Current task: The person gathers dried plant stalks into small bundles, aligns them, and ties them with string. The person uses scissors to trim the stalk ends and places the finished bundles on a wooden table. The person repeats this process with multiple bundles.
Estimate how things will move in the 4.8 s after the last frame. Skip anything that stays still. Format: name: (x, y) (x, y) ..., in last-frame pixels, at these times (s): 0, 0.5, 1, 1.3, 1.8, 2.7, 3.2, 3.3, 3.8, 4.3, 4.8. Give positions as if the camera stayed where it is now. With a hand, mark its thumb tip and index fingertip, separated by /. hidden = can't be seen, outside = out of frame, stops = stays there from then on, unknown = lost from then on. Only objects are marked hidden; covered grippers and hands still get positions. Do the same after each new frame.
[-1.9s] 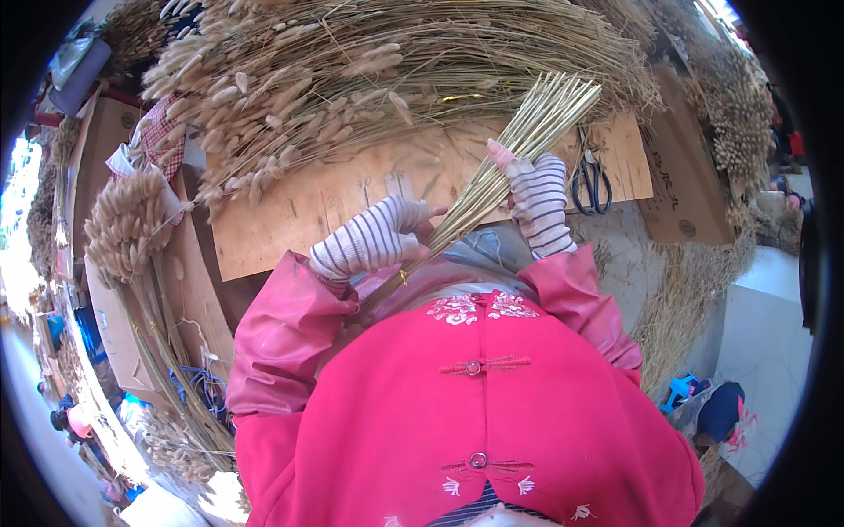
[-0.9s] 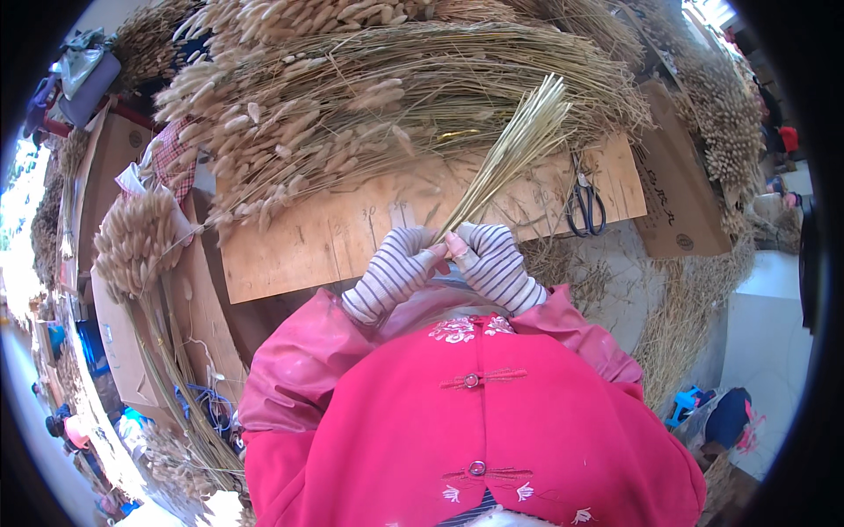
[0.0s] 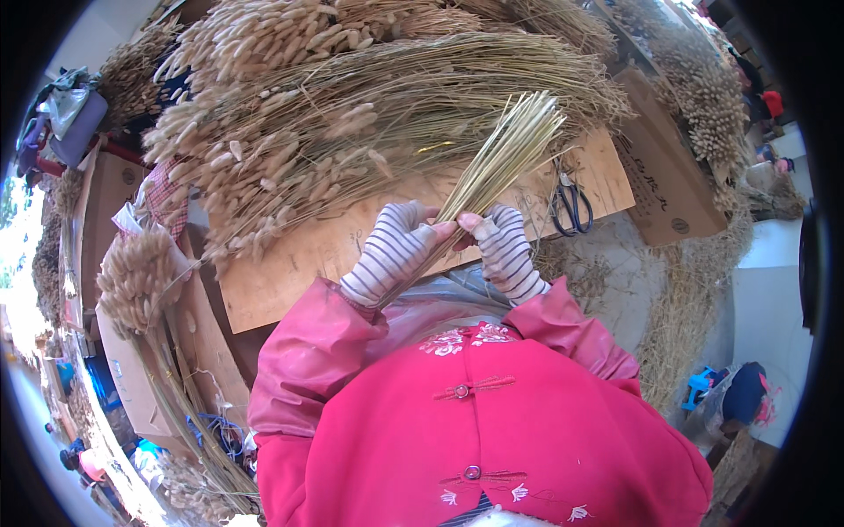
bundle of dried bunny tail grass: (459, 211) (462, 219) (451, 237) (449, 228) (448, 226) (466, 229) (460, 231) (455, 230) (477, 238) (465, 243) (470, 247)
left hand: (453, 228)/(447, 219) (440, 240)/(440, 224) (429, 252)/(435, 219) (433, 252)/(444, 233) (432, 247)/(440, 242) (444, 254)/(443, 215) (438, 256)/(437, 221) (433, 254)/(434, 219) (441, 287)/(447, 231) (425, 295)/(428, 244) (430, 296)/(433, 249)
right hand: (463, 213)/(459, 223) (464, 227)/(465, 227) (468, 230)/(459, 214) (459, 221)/(462, 223) (469, 221)/(478, 234) (482, 199)/(490, 222) (539, 187)/(538, 201) (603, 165)/(594, 176) (549, 173)/(554, 196) (583, 185)/(584, 180) (629, 194)/(643, 201)

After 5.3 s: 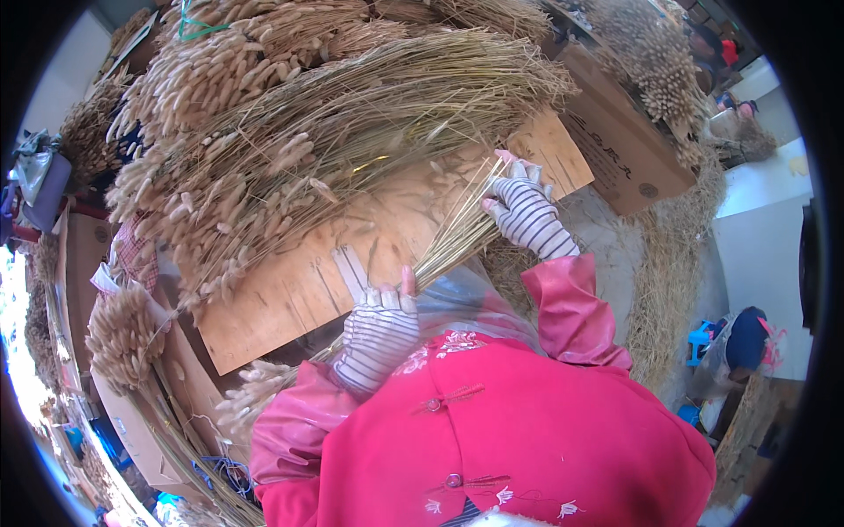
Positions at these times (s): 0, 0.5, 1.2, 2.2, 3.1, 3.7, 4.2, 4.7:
bundle of dried bunny tail grass: (437, 261) (439, 260) (404, 247) (405, 238) (464, 182) (370, 176) (415, 149) (422, 122)
gold twist tie: hidden hidden hidden hidden hidden (419, 139) (401, 155) (419, 143)
left hand: (407, 321)/(400, 267) (412, 322)/(403, 268) (388, 275)/(403, 268) (418, 268)/(423, 250) (439, 238)/(445, 240) (367, 189)/(377, 197) (409, 163)/(405, 131) (409, 166)/(404, 121)
right hand: (487, 205)/(488, 198) (502, 189)/(504, 185) (485, 250)/(458, 209) (492, 176)/(472, 158) (435, 174)/(431, 171) (391, 171)/(388, 159) (412, 164)/(399, 148) (423, 149)/(430, 153)

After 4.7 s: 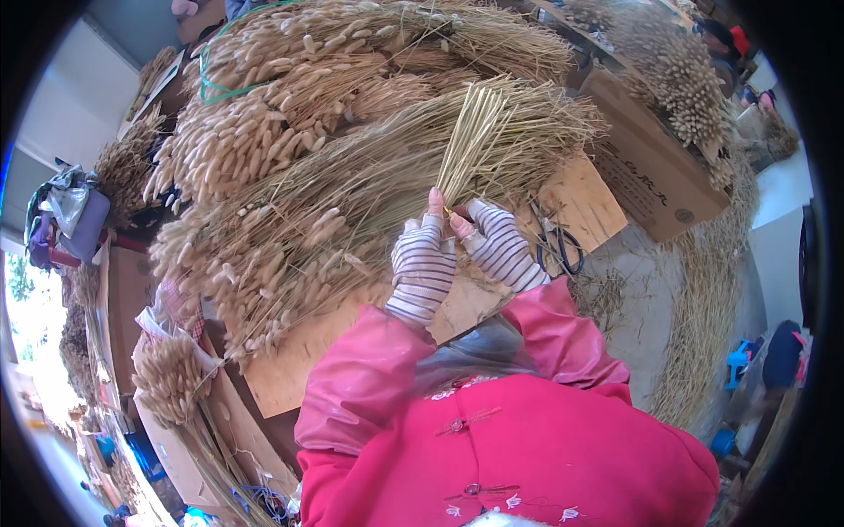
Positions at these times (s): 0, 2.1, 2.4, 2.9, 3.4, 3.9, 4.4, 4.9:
bundle of dried bunny tail grass: (450, 190) (434, 200) (405, 196) (403, 193) (410, 197) (388, 191) (379, 193) (369, 193)
dark-handled scissors: (553, 240) (539, 238) (564, 257) (512, 294) (479, 262) (454, 267) (447, 268) (434, 265)
left hand: (440, 234)/(432, 190) (428, 211)/(429, 227) (406, 201)/(405, 219) (403, 200)/(404, 216) (411, 201)/(420, 211) (389, 196)/(400, 199) (378, 195)/(390, 200) (371, 201)/(381, 200)
right hand: (452, 220)/(460, 220) (541, 251)/(553, 249) (561, 260)/(573, 260) (502, 296)/(514, 291) (470, 263)/(468, 279) (448, 272)/(442, 284) (435, 278)/(435, 289) (420, 268)/(422, 272)

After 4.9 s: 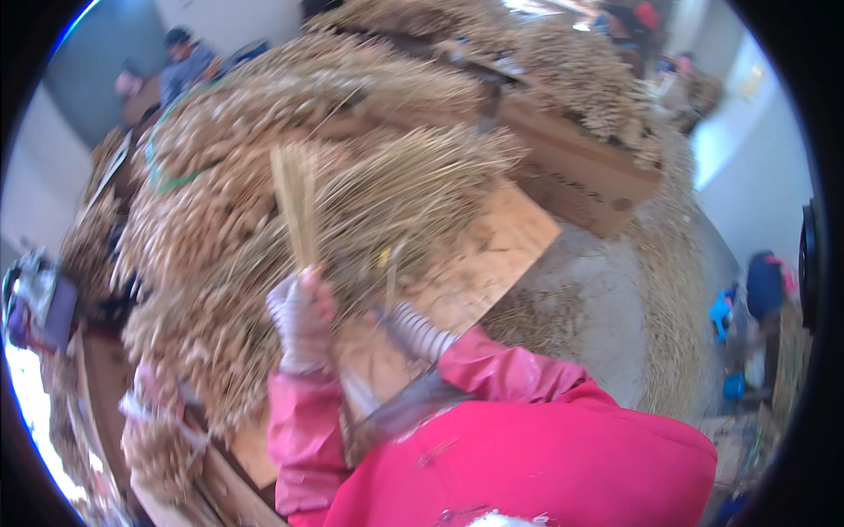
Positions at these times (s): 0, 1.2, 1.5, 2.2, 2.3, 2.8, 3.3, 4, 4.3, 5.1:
bundle of dried bunny tail grass: (309, 261) (339, 309) (339, 323) (353, 331) (359, 335) (341, 305) (348, 311) (333, 308) (341, 313) (354, 323)
left hand: (312, 268)/(321, 265) (343, 318)/(354, 323) (347, 337)/(358, 348) (360, 343)/(359, 345) (364, 346)/(362, 352) (344, 315)/(343, 327) (346, 320)/(349, 334) (345, 324)/(334, 324) (340, 319)/(342, 335) (355, 334)/(358, 345)
right hand: (371, 321)/(374, 325) (355, 324)/(362, 326) (351, 328)/(343, 341) (364, 322)/(365, 339) (364, 319)/(371, 339) (357, 341)/(362, 325) (359, 342)/(361, 331) (361, 322)/(364, 319) (354, 345)/(360, 327) (372, 315)/(378, 332)

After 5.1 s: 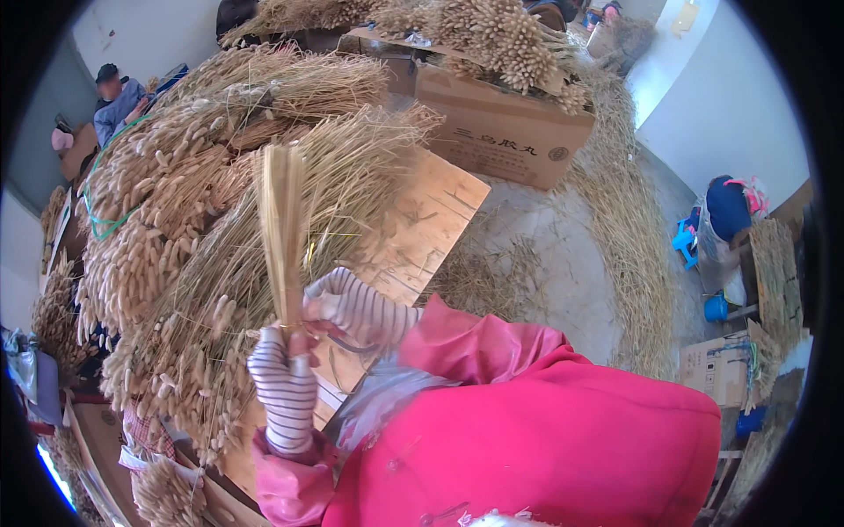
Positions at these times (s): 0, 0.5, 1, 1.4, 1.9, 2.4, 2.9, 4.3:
bundle of dried bunny tail grass: (290, 320) (286, 318) (285, 319) (288, 314) (271, 316) (292, 319) (316, 331) (338, 321)
gold twist tie: (289, 327) hidden hidden hidden hidden hidden (318, 341) (336, 234)
left hand: (293, 331)/(300, 341) (286, 325)/(296, 345) (283, 325)/(292, 351) (293, 321)/(294, 330) (279, 324)/(283, 334) (286, 327)/(305, 348) (326, 343)/(308, 319) (316, 359)/(317, 346)
right hand: (305, 308)/(315, 325) (308, 340)/(305, 320) (306, 344)/(305, 328) (302, 329)/(315, 331) (299, 335)/(294, 315) (308, 343)/(313, 329) (323, 311)/(327, 330) (333, 258)/(334, 290)

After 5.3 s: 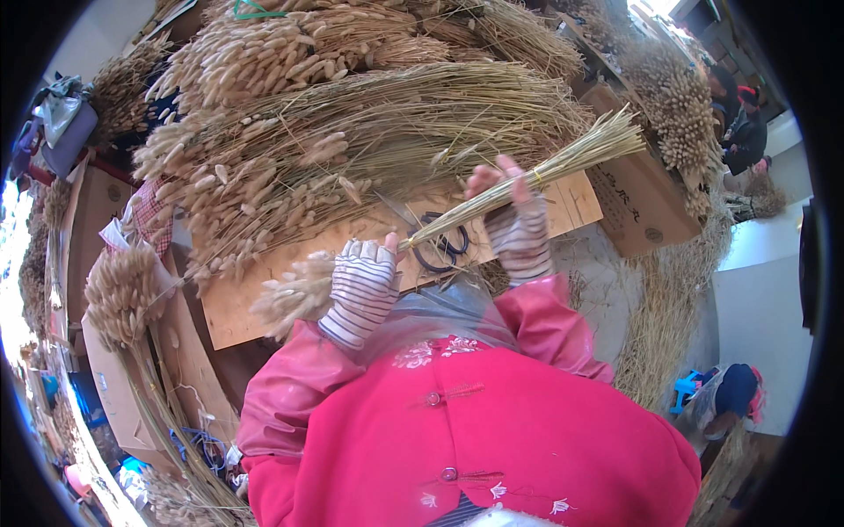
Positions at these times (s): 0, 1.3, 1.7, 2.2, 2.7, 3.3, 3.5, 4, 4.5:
bundle of dried bunny tail grass: (462, 213) (452, 209) (458, 215) (451, 211) (445, 233) (437, 232) (428, 240) (388, 219) (275, 139)
gold twist tie: (537, 178) (513, 167) (526, 177) (519, 178) (533, 203) hidden hidden hidden hidden
left hand: (397, 258)/(395, 235) (388, 278)/(384, 242) (391, 276)/(386, 238) (382, 267)/(379, 232) (393, 270)/(395, 234) (397, 256)/(401, 229) (396, 252)/(394, 227) (410, 287)/(403, 263) (341, 240)/(310, 212)
right hand: (535, 171)/(505, 155) (498, 194)/(494, 206) (594, 176)/(589, 181) (576, 232)/(574, 239) (459, 229)/(466, 221) (481, 228)/(489, 179) (453, 251)/(459, 228) (403, 237)/(414, 228) (240, 193)/(249, 191)

